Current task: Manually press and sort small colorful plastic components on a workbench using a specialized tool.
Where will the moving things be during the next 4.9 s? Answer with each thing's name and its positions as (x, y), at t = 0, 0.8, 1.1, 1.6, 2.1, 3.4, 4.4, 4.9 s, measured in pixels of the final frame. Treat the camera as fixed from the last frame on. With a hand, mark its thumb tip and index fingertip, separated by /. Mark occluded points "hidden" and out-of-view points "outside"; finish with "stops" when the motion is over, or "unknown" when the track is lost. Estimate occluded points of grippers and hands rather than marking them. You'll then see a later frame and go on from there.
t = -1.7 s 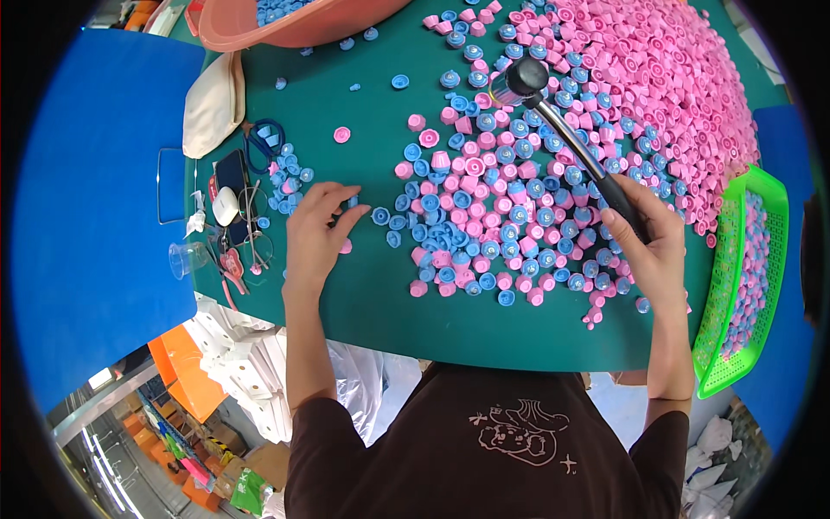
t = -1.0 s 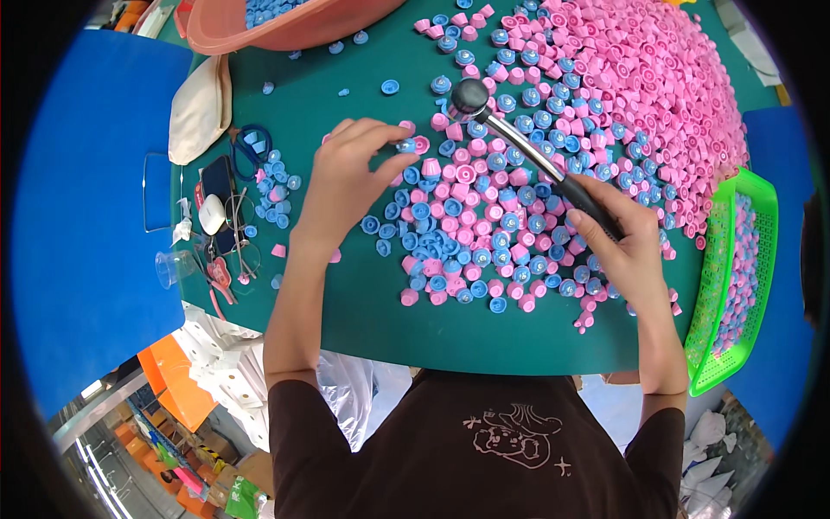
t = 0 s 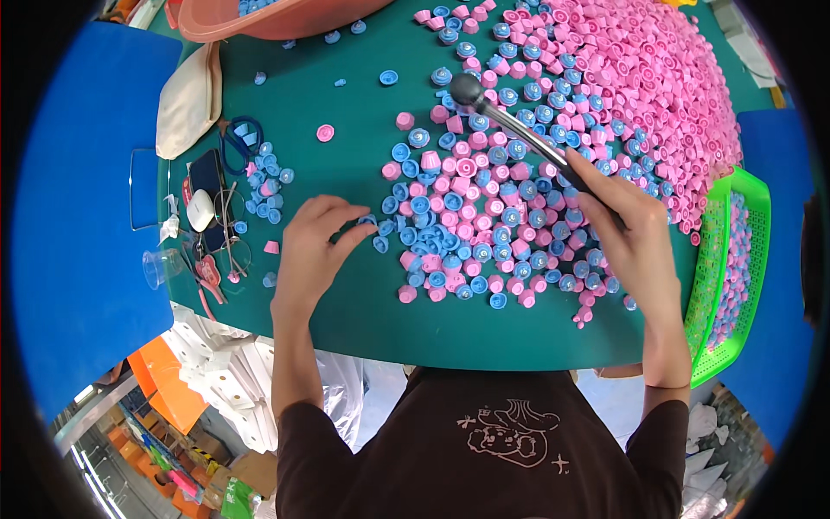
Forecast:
black-handled metal mallet: (534, 143) (554, 161) (532, 150) (541, 131) (563, 143) (496, 149) (556, 186) (502, 190)
blue plastic cap: (367, 222) (346, 222) (341, 228) hidden hidden (345, 222) stops
blue plastic cap: (385, 227) (385, 227) (385, 227) (384, 219) (359, 188) hidden (323, 198) (323, 198)
left hand: (369, 232)/(361, 212) (351, 227)/(343, 217) (346, 236)/(337, 224) (370, 235)/(367, 216) (357, 206)/(348, 184) (321, 194)/(307, 177) (312, 217)/(302, 204) (334, 248)/(318, 225)
right hand: (582, 203)/(568, 154) (602, 217)/(589, 169) (593, 203)/(575, 157) (587, 186)/(575, 137) (602, 203)/(597, 156) (561, 209)/(545, 161) (593, 237)/(585, 192) (557, 239)/(540, 197)

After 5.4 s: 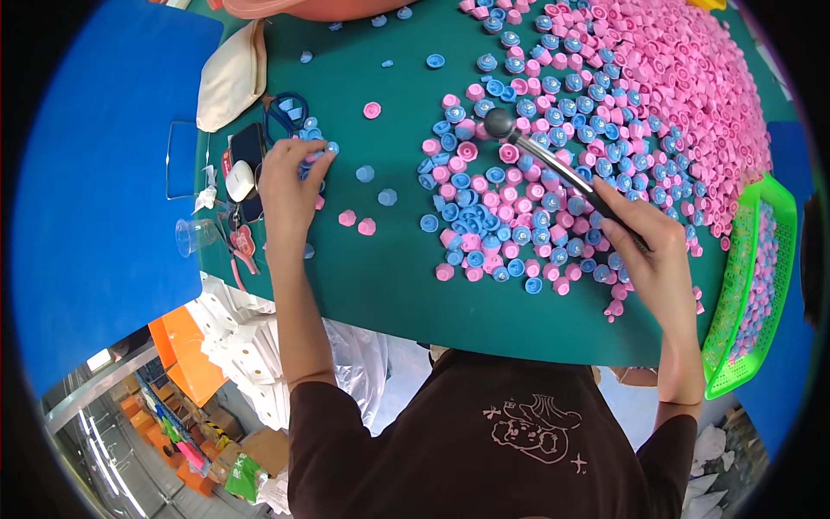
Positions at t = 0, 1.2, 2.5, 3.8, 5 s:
black-handled metal mallet: (565, 173) (544, 178) (599, 183) (591, 198) (703, 247)
left hand: (322, 156)/(315, 144) (449, 158)/(442, 139) (501, 162)/(507, 141) (480, 171)/(474, 154) (565, 162)/(572, 139)
right hand: (607, 228)/(598, 182) (593, 242)/(584, 194) (626, 243)/(627, 197) (628, 253)/(626, 209) (697, 292)/(711, 264)

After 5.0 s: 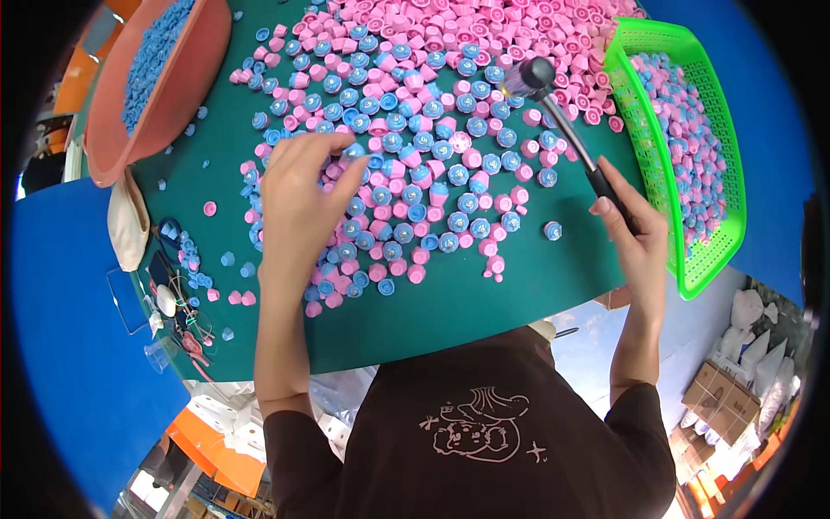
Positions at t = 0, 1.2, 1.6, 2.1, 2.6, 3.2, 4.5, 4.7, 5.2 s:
black-handled metal mallet: (578, 145) (500, 140) (448, 136) (444, 144) (548, 79) (532, 95) (519, 80) (514, 84) (546, 80)
blue plastic cap: (354, 151) (380, 119) hidden hidden hidden hidden hidden hidden hidden
left hand: (354, 164)/(343, 141) (378, 133)/(374, 110) (286, 131)/(270, 109) (204, 211)/(197, 207) (236, 189)/(231, 181) (263, 155)/(252, 139) (414, 51)/(403, 36) (260, 91)/(248, 83) (215, 242)/(205, 237)
right hand: (597, 198)/(601, 157) (540, 191)/(530, 146) (513, 180)/(485, 135) (516, 188)/(486, 142) (575, 143)/(572, 100) (576, 143)/(564, 100) (562, 141)/(551, 95) (560, 139)/(549, 94) (572, 132)/(572, 95)

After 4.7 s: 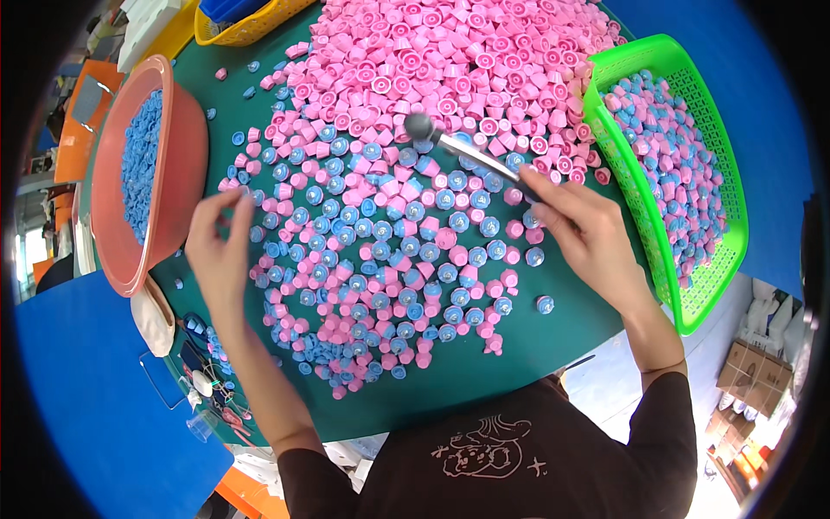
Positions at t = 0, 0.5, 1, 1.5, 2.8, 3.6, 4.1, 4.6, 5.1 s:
black-handled metal mallet: (490, 163) (524, 151) (528, 158) (523, 154) (532, 171) (549, 140) (537, 164) (544, 150) (538, 150)
blue plastic cap: hidden hidden hidden hidden hidden (427, 160) (451, 142) hidden hidden
left hand: (248, 203)/(235, 194) (238, 331)/(228, 327) (245, 310)/(233, 303) (262, 235)/(248, 221) (252, 334)/(244, 324) (430, 177)/(422, 153) (452, 156)/(450, 130) (223, 253)/(210, 242) (269, 306)/(261, 297)
right hand: (545, 213)/(528, 170) (556, 205)/(553, 162) (562, 211)/(558, 166) (567, 214)/(563, 173) (564, 222)/(561, 176) (575, 202)/(573, 159) (570, 216)/(568, 174) (582, 212)/(578, 169) (572, 207)/(570, 161)

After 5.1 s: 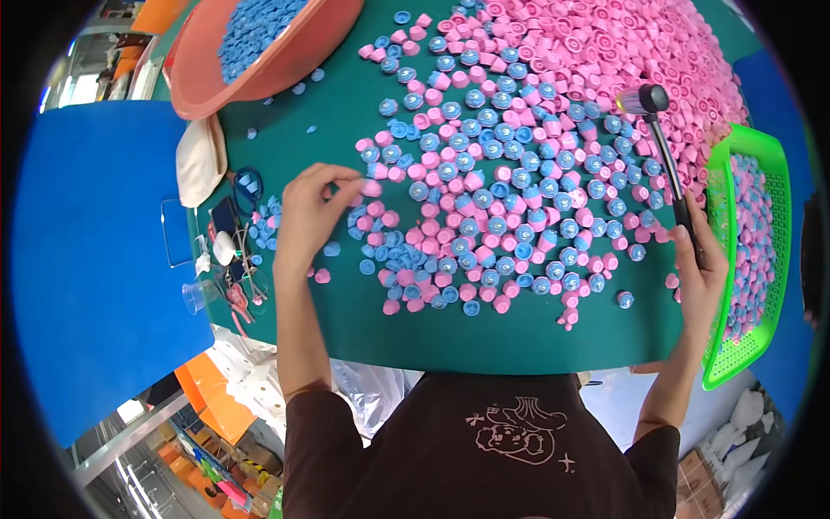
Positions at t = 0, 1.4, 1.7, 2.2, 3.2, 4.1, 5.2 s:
black-handled metal mallet: (670, 169) (639, 128) (642, 137) (611, 133) (648, 146) (612, 140) (634, 151)
left hand: (354, 187)/(350, 175) (558, 94)/(562, 73) (569, 97)/(574, 79) (460, 61)/(456, 38) (390, 153)/(391, 143) (388, 164)/(382, 146) (559, 110)/(557, 86)
right hand: (678, 228)/(689, 191) (656, 186)/(659, 146) (661, 196)/(666, 157) (645, 195)/(643, 151) (663, 205)/(669, 166) (643, 201)/(640, 157) (656, 216)/(660, 175)

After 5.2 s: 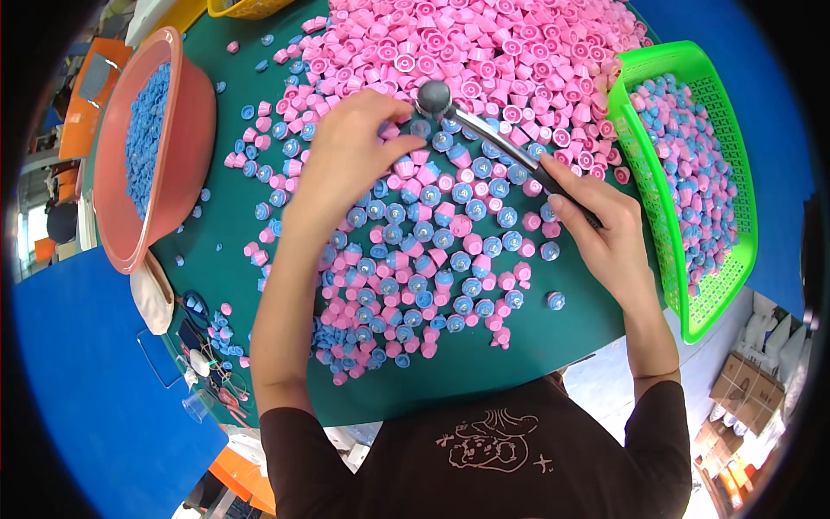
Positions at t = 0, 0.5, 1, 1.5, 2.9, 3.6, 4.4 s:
black-handled metal mallet: (506, 147) (532, 133) (526, 146) (475, 180) (503, 177) (517, 147) (481, 141)
left hand: (412, 142)/(402, 117) (270, 241)/(263, 232) (286, 229)/(277, 219) (268, 226)/(257, 212) (426, 172)/(411, 149) (285, 260)/(277, 250) (257, 245)/(251, 238)
right hand: (556, 205)/(544, 160) (563, 192)/(560, 144) (565, 208)/(560, 166) (546, 225)/(523, 184) (551, 232)/(541, 187) (558, 208)/(551, 160) (537, 188)/(519, 148)

